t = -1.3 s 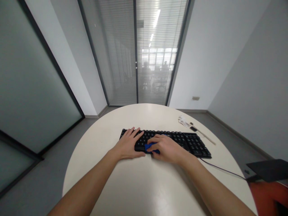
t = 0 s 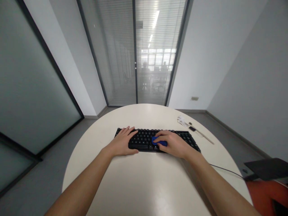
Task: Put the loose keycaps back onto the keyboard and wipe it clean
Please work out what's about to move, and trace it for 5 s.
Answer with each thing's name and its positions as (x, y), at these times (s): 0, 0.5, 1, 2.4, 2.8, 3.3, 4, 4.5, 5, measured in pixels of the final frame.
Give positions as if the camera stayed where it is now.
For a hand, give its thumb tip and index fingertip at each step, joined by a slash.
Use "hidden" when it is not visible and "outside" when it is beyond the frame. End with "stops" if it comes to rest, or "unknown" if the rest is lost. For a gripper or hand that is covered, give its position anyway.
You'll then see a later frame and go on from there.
blue cleaning cloth: (159, 142) (154, 142) (160, 143) (155, 139) (159, 132) (153, 131) (144, 130) (155, 130) (159, 132)
right hand: (159, 144)/(153, 143) (156, 145)/(149, 145) (161, 144)/(155, 143) (158, 141)/(152, 142) (161, 134)/(157, 129) (155, 133)/(151, 130) (147, 133)/(142, 132) (160, 132)/(156, 132) (161, 133)/(157, 130)

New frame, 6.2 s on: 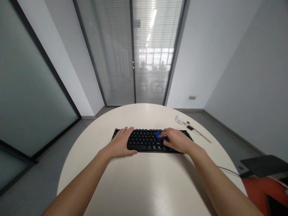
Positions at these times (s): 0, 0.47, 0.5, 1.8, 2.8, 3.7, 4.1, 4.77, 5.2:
blue cleaning cloth: (161, 136) (165, 146) (165, 146) (165, 148) (150, 145) (154, 139) (147, 139) (151, 141) (166, 138)
right hand: (165, 140)/(158, 137) (168, 150)/(161, 148) (169, 149)/(161, 148) (170, 151)/(163, 151) (152, 146)/(143, 143) (154, 140)/(148, 135) (148, 143)/(144, 141) (152, 142)/(147, 141) (165, 134)/(160, 132)

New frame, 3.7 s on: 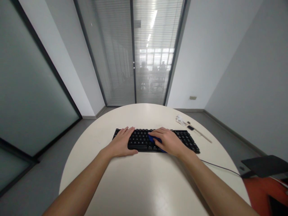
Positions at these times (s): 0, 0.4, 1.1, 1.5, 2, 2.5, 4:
blue cleaning cloth: (154, 139) (147, 139) (151, 141) (167, 138) (164, 138) (151, 135) (169, 133)
right hand: (155, 140)/(148, 135) (149, 143)/(144, 141) (152, 142)/(148, 141) (165, 134)/(160, 132) (167, 147)/(158, 132) (154, 139)/(146, 129) (169, 136)/(163, 131)

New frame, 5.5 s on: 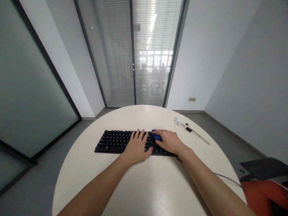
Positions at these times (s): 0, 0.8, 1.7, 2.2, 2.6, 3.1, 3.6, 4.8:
blue cleaning cloth: (157, 136) (161, 143) (163, 138) (167, 134) (163, 136) (164, 134) (161, 137) (156, 137)
left hand: (152, 148)/(148, 133) (155, 151)/(150, 133) (156, 153)/(150, 133) unknown
right hand: (158, 140)/(152, 133) (163, 147)/(155, 145) (165, 141)/(159, 135) (168, 138)/(161, 132) (164, 140)/(159, 135) (164, 137)/(158, 131) (161, 140)/(157, 136) (156, 141)/(154, 137)

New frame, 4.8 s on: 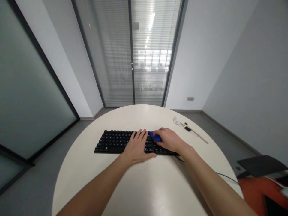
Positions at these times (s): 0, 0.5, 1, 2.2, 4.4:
blue cleaning cloth: (156, 137) (161, 142) (159, 146) (171, 138) hidden
left hand: (156, 155)/(149, 132) (155, 154)/(148, 132) (152, 152)/(146, 131) (149, 143)/(145, 131) (145, 140)/(145, 132)
right hand: (156, 140)/(153, 136) (162, 146)/(156, 143) (164, 152)/(155, 149) (168, 133)/(164, 128) unknown

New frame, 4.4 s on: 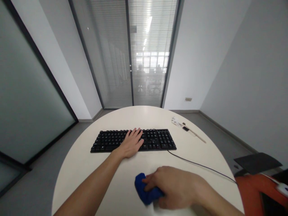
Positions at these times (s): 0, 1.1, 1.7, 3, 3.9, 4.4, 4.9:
blue cleaning cloth: hidden (171, 145) (170, 141) (172, 141) (168, 138) (171, 140) (165, 140)

